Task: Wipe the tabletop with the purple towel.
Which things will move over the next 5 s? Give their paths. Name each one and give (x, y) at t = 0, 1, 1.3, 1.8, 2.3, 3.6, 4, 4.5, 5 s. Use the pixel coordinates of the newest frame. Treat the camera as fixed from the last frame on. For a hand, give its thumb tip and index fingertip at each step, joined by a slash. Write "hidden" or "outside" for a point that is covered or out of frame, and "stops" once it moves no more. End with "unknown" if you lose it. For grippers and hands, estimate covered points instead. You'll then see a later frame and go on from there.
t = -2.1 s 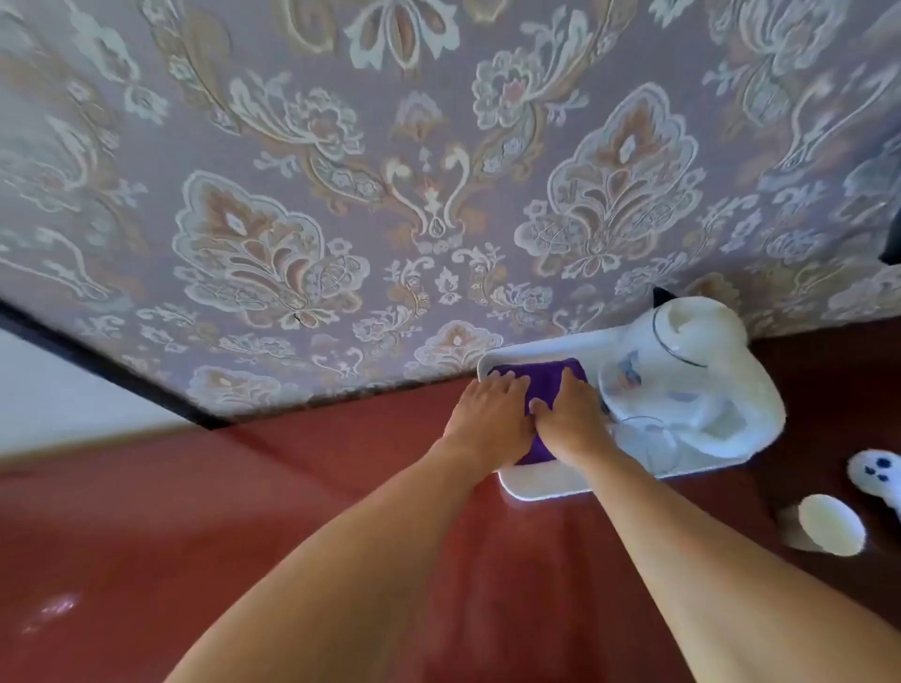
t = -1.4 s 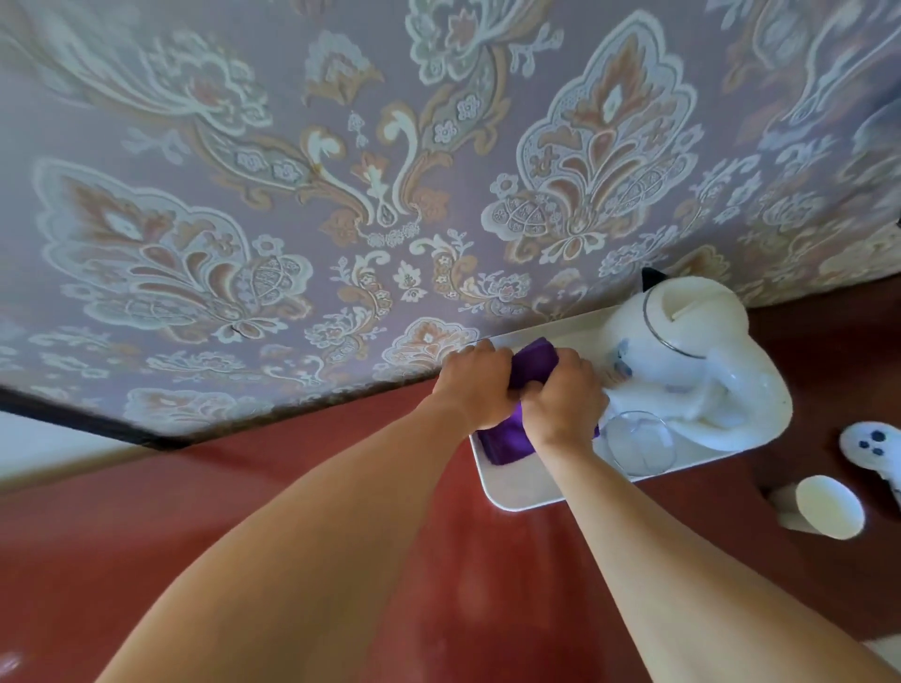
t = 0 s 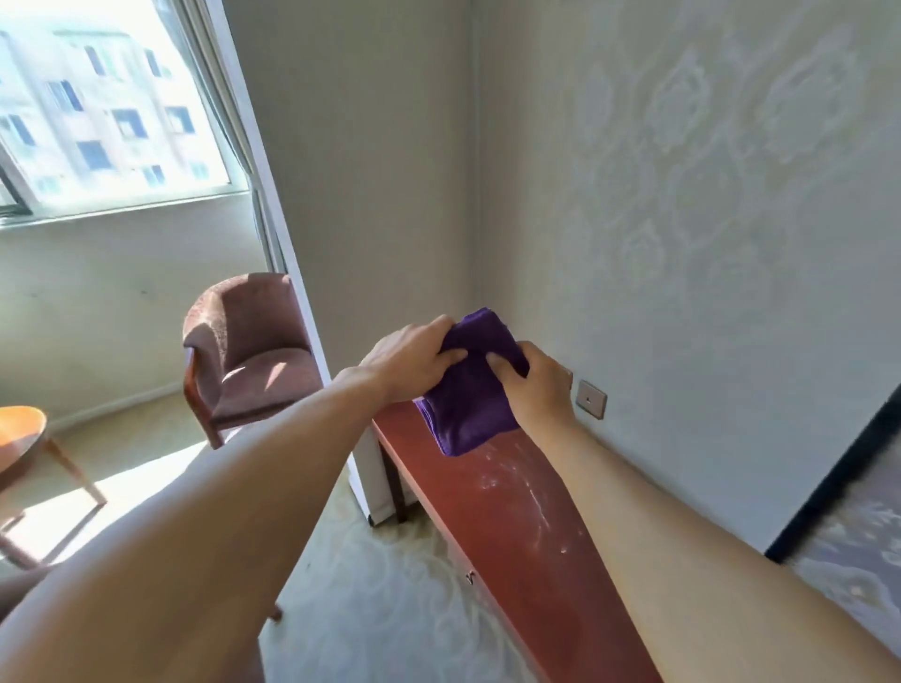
purple towel: (469, 383) (473, 393) (511, 392) (468, 372) (430, 367) (505, 385) (480, 399) (422, 449) (469, 467)
left hand: (462, 347)/(454, 342) (473, 374)/(468, 371) (454, 383)/(454, 375) (418, 383)/(422, 375) (396, 386)/(397, 376) (419, 412)/(420, 401) (416, 412)/(421, 401) (417, 411)/(420, 400) (456, 430)/(470, 422)
right hand: (492, 349)/(494, 352) (471, 392)/(475, 388) (493, 401)/(509, 387) (451, 377)/(465, 364) (414, 378)/(420, 363) (493, 396)/(502, 387) (462, 413)/(472, 400) (396, 464)/(412, 446) (440, 472)/(463, 467)

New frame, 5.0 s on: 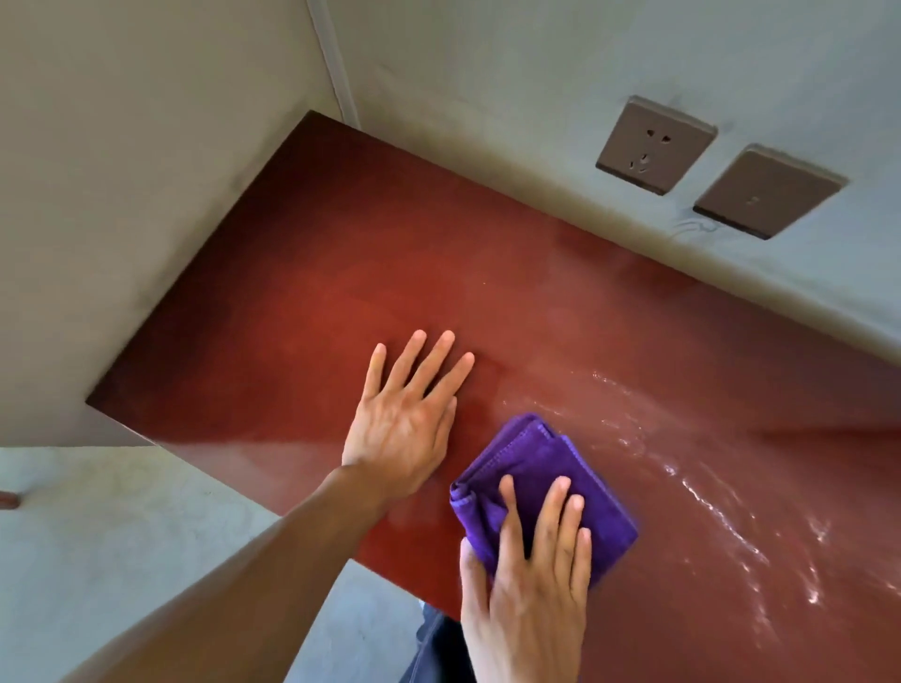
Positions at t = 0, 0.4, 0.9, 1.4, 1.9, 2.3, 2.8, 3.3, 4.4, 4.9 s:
purple towel: (542, 504) (559, 296) (553, 313) (590, 565) (634, 534) (688, 326) (669, 329) (782, 588) (764, 347) (765, 331)
left hand: (444, 399)/(462, 356) (445, 398)/(462, 353) (445, 397)/(460, 353) (493, 455)/(507, 410) (510, 494)/(524, 443) (514, 494)/(527, 444) (521, 495)/(532, 445) (681, 511)/(707, 461) (675, 502)/(695, 460) (677, 502)/(691, 460)
right hand: (477, 546)/(514, 490) (500, 312)/(536, 275) (508, 349)/(521, 308) (529, 619)/(554, 554) (573, 561)/(599, 508) (630, 325)/(660, 295) (622, 351)/(635, 313) (714, 617)/(730, 565) (712, 350)/(730, 317) (721, 340)/(731, 307)

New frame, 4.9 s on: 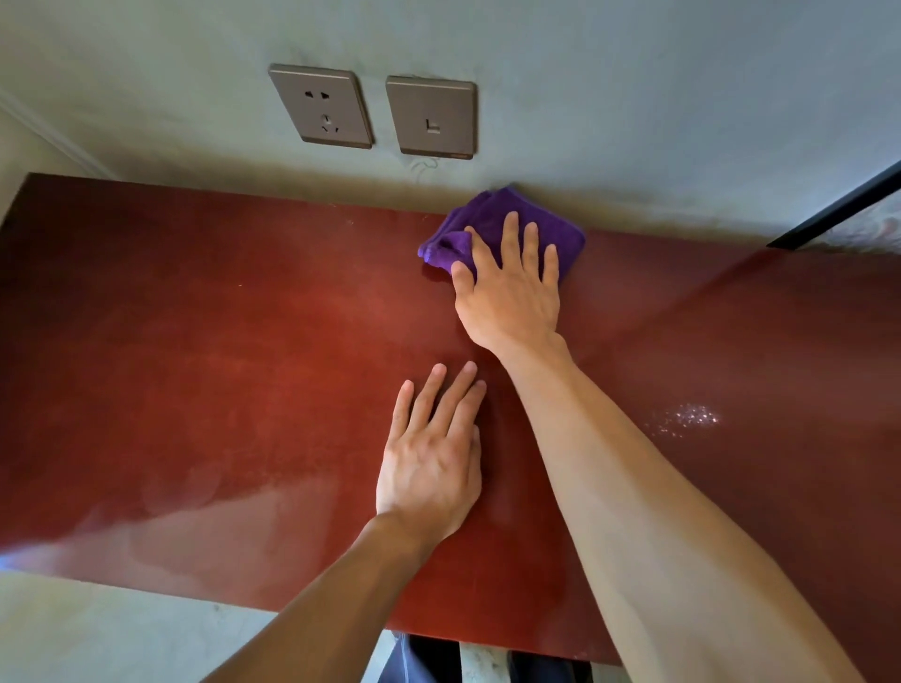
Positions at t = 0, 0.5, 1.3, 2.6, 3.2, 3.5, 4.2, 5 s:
purple towel: (503, 242) (683, 347) (595, 603) (668, 406) (557, 529) (665, 581) (346, 534) outside
left hand: (463, 426)/(473, 383) (543, 449)/(555, 397) (550, 452)/(570, 406) (548, 456)/(560, 410) (579, 554)/(572, 486) (717, 644)/(706, 553) (351, 581)/(346, 503) outside
right hand: (462, 264)/(475, 231) (642, 381)/(649, 348) (542, 654)/(559, 592) (615, 441)/(624, 393) (600, 492)/(581, 450) (719, 593)/(712, 530) (301, 554)/(356, 476) outside

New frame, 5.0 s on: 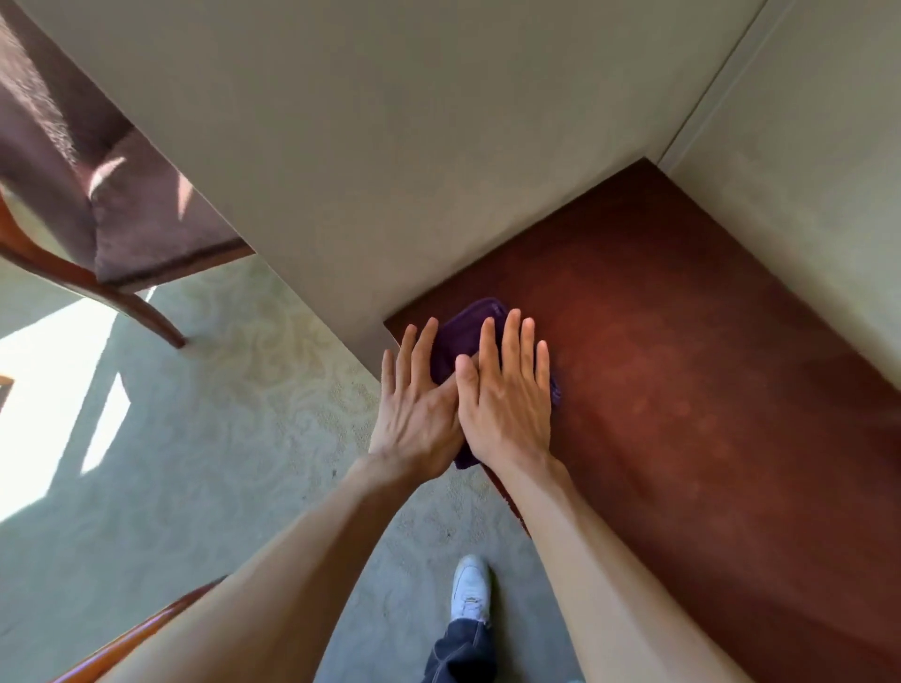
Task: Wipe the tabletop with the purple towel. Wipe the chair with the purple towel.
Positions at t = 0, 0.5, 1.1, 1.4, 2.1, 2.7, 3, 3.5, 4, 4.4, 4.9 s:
purple towel: (486, 377) (462, 381) outside hidden outside outside outside outside outside outside outside
left hand: (476, 393)/(477, 344) (439, 383)/(402, 347) outside unknown
right hand: (466, 356)/(495, 318) (477, 373)/(499, 324) outside unknown

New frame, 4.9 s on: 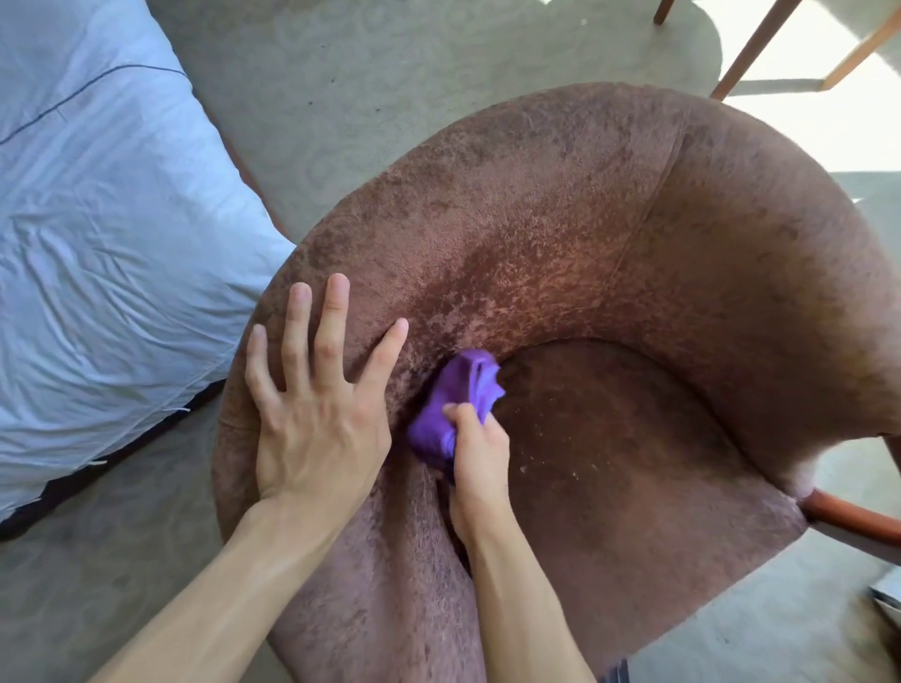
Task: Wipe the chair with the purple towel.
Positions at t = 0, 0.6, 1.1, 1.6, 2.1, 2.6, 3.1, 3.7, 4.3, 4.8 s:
purple towel: (455, 406) (441, 417) (467, 421) (442, 469) (434, 501) (440, 536) (443, 494) (488, 367) (505, 381) (469, 425)
left hand: (371, 375)/(396, 317) (413, 384)/(444, 333) (424, 383)/(443, 333) (425, 374)/(449, 333) (427, 416)/(427, 381) (406, 522)/(409, 465) (426, 508)/(432, 453) (424, 430)/(435, 372) (442, 422)/(446, 363) (445, 420)/(446, 364)
right hand: (442, 408)/(442, 416) (421, 428)/(420, 437) (444, 434)/(443, 439) (432, 483)/(440, 494) (431, 515)/(442, 521) (439, 545)/(449, 549) (439, 492)/(439, 499) (491, 364)/(484, 355) (472, 407)/(485, 405) (445, 454)/(451, 447)

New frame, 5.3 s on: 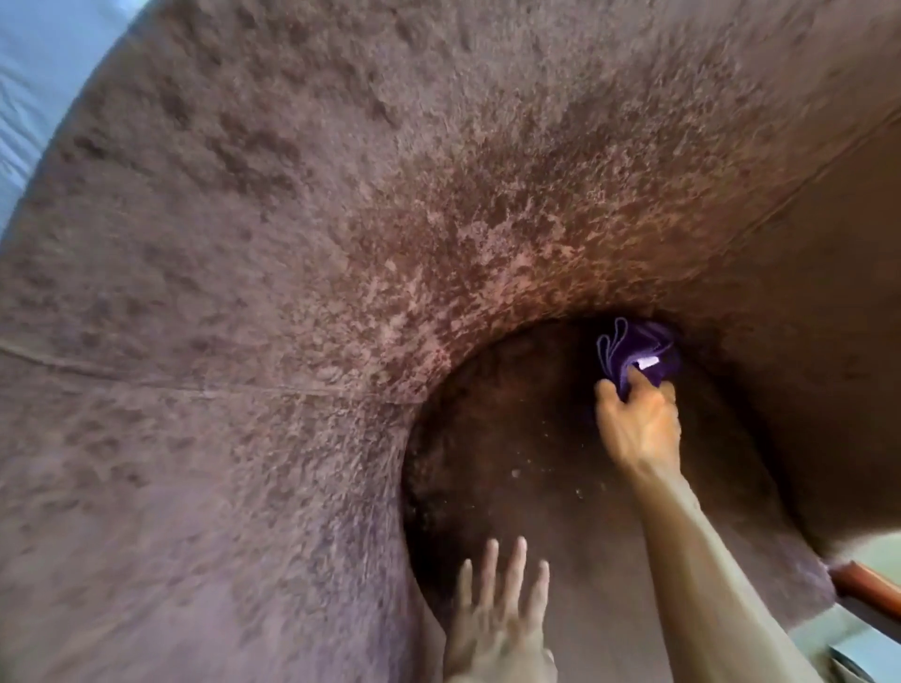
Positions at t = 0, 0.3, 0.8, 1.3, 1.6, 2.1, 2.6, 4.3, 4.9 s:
purple towel: (635, 353) (549, 389) (545, 460) (522, 489) (555, 468) (622, 482) (580, 453) (443, 519) (458, 470)
left hand: outside/(532, 630) (533, 631)/(532, 560) (529, 627)/(531, 562) (537, 624)/(531, 560) (535, 614)/(530, 559) (559, 601)/(536, 569) (548, 601)/(533, 564) unknown
right hand: (601, 387)/(608, 386) (522, 437)/(524, 428) (536, 491)/(541, 495) (522, 529)/(533, 540) (558, 510)/(562, 491) (636, 520)/(636, 505) (586, 494)/(587, 485) (442, 542)/(463, 549) (458, 509)/(449, 495)

